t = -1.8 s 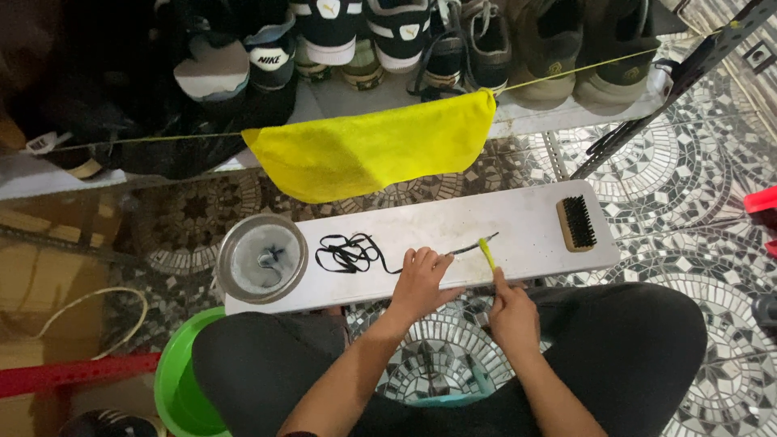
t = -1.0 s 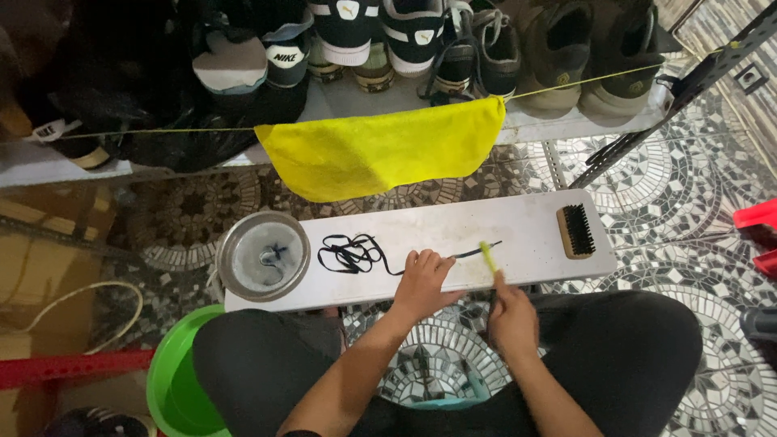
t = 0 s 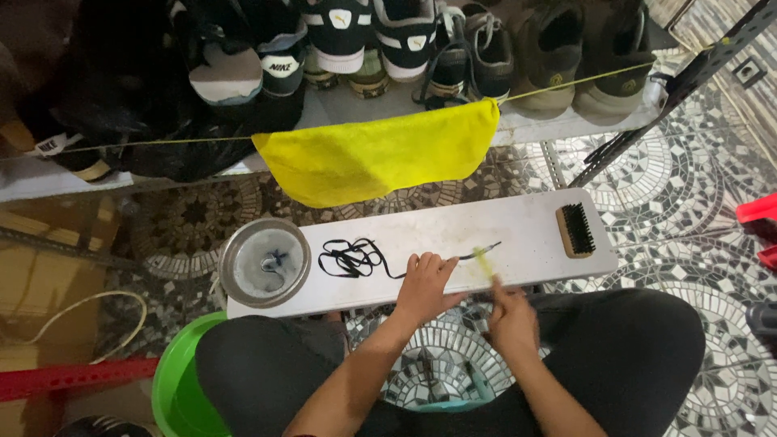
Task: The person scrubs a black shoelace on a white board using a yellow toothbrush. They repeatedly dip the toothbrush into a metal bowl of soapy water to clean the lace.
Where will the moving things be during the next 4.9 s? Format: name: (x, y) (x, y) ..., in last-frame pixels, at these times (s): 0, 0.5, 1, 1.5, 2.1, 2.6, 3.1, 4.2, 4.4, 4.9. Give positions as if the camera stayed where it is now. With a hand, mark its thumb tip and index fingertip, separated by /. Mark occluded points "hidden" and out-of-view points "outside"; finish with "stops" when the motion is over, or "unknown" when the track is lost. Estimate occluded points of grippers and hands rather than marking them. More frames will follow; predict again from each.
yellow toothbrush: (487, 267) (475, 272) (482, 271) (473, 273) (494, 264) (477, 261) (485, 262) (522, 245) (522, 248) (485, 261)
left hand: (466, 295)/(456, 259) (464, 295)/(456, 258) (466, 295)/(457, 258) (467, 296)/(456, 258) (466, 296)/(456, 259) (465, 293)/(456, 262) (465, 294)/(454, 265) (483, 247)/(479, 248) (483, 247)/(478, 241) (466, 302)/(456, 251)
right hand: (495, 309)/(489, 279) (494, 309)/(486, 279) (500, 310)/(489, 282) (496, 312)/(486, 281) (503, 306)/(493, 280) (488, 297)/(483, 273) (491, 297)/(491, 272) (526, 277)/(526, 257) (525, 279)/(524, 260) (497, 298)/(493, 273)

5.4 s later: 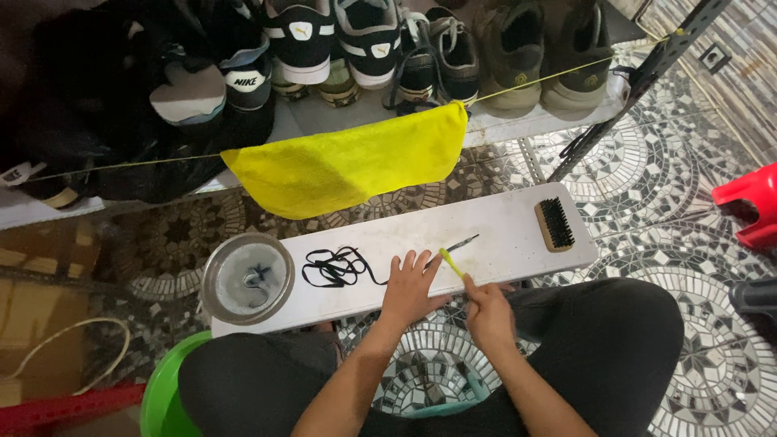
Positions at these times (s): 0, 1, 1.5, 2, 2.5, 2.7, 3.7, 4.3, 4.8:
yellow toothbrush: (454, 266) (461, 262) (472, 257) (468, 258) (462, 263) (454, 266) (455, 266) (471, 260) (471, 261)

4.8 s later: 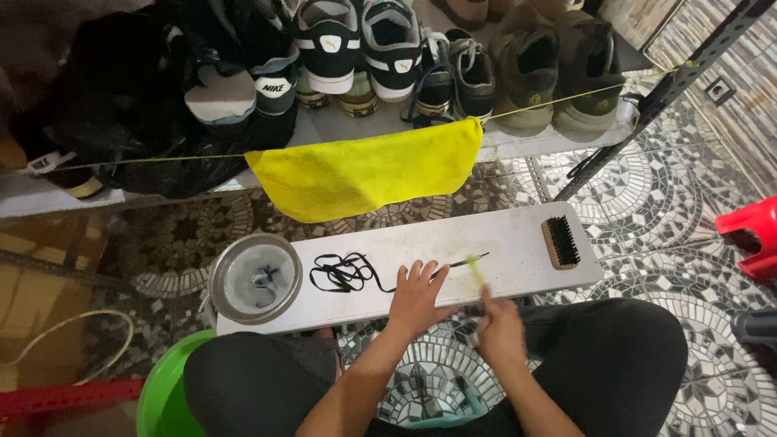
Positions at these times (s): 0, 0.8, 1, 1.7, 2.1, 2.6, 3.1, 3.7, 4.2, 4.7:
yellow toothbrush: (477, 273) (485, 269) (468, 278) (488, 261) (507, 261) (463, 276) (472, 269) (475, 264) (475, 265) (464, 276)
left hand: (456, 307)/(446, 265) (455, 307)/(446, 265) (456, 307)/(446, 265) (458, 309)/(445, 264) (471, 315)/(458, 266) (447, 319)/(437, 269) (448, 315)/(437, 268) (437, 309)/(437, 270) stops
right hand: (483, 318)/(477, 287) (489, 317)/(483, 284) (485, 320)/(476, 289) (506, 305)/(498, 274) (514, 297)/(518, 271) (481, 318)/(478, 285) (484, 312)/(479, 281) (485, 308)/(481, 278) (487, 309)/(480, 279) (485, 314)/(476, 284)

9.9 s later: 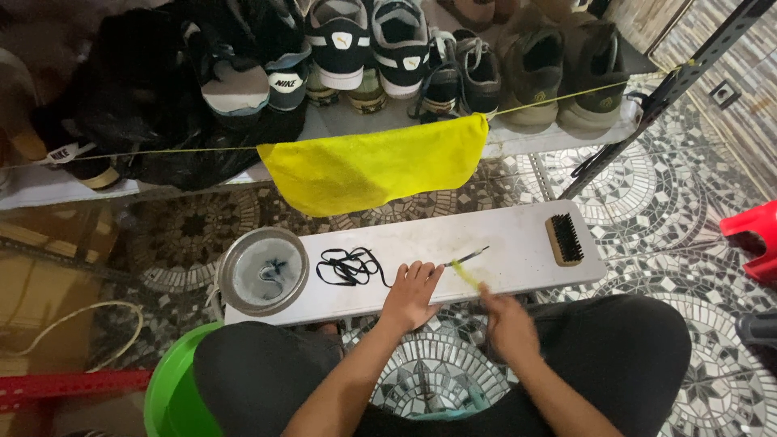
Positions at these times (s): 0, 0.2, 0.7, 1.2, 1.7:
yellow toothbrush: (467, 276) (464, 279) (469, 273) (469, 274) (482, 268)

